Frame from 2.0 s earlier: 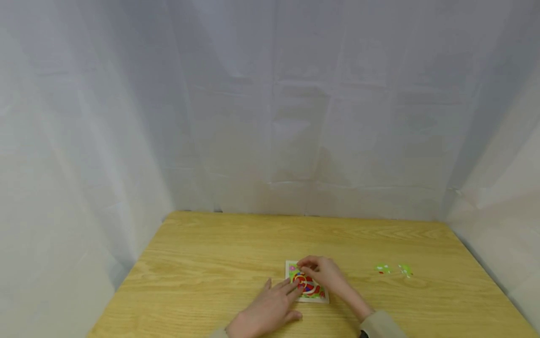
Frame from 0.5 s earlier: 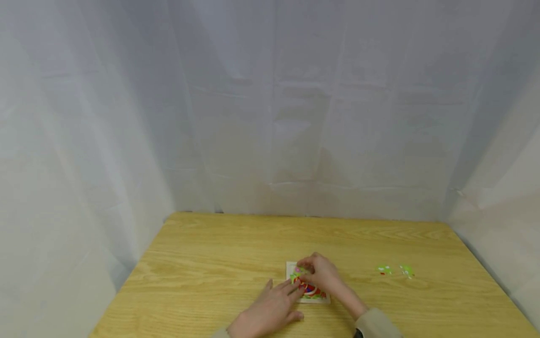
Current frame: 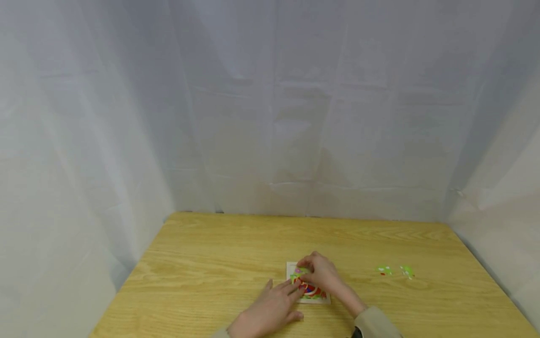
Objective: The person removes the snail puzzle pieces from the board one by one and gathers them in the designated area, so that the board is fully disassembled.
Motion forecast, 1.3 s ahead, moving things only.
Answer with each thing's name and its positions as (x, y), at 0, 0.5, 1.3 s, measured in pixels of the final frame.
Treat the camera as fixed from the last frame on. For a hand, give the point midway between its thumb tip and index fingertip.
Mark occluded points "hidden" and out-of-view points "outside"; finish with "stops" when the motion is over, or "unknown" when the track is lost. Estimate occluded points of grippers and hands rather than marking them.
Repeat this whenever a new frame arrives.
right hand: (291, 269) (293, 269) (291, 257)

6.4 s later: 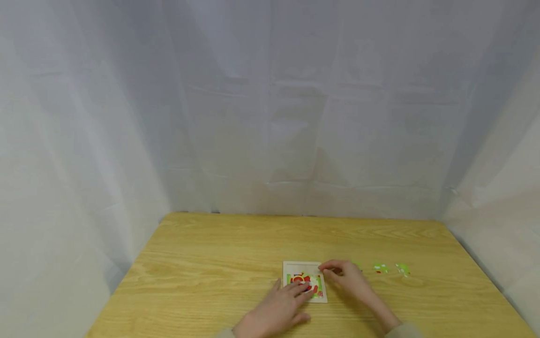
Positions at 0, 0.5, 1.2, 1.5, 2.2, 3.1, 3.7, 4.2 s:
white, green and red puzzle piece: (317, 281) (317, 281) (317, 278) (315, 277) (319, 270) (331, 271) (342, 273) (357, 274)
right hand: (313, 267) (310, 270) (307, 276) (306, 274) (312, 264) (323, 263) (333, 265) (347, 267)

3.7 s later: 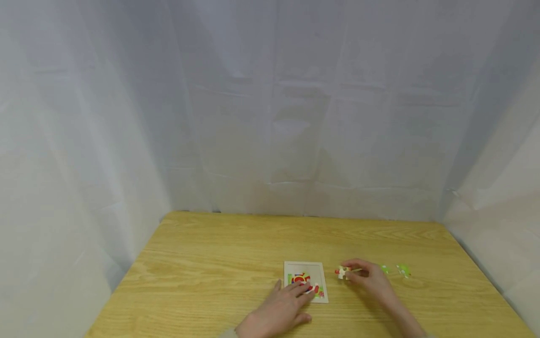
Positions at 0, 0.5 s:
white, green and red puzzle piece: (343, 273) (358, 275)
right hand: (334, 266) (348, 267)

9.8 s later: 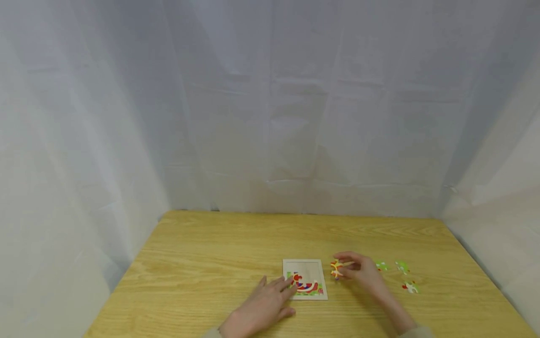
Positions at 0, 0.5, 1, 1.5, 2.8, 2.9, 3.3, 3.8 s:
red, yellow and purple snail shell puzzle piece: (337, 269) (350, 271) (369, 275) (387, 282) (389, 286) (389, 286) (389, 286) hidden
right hand: (327, 260) (339, 262) (358, 263) (375, 272) (374, 270) (373, 265) (360, 257) (338, 256)

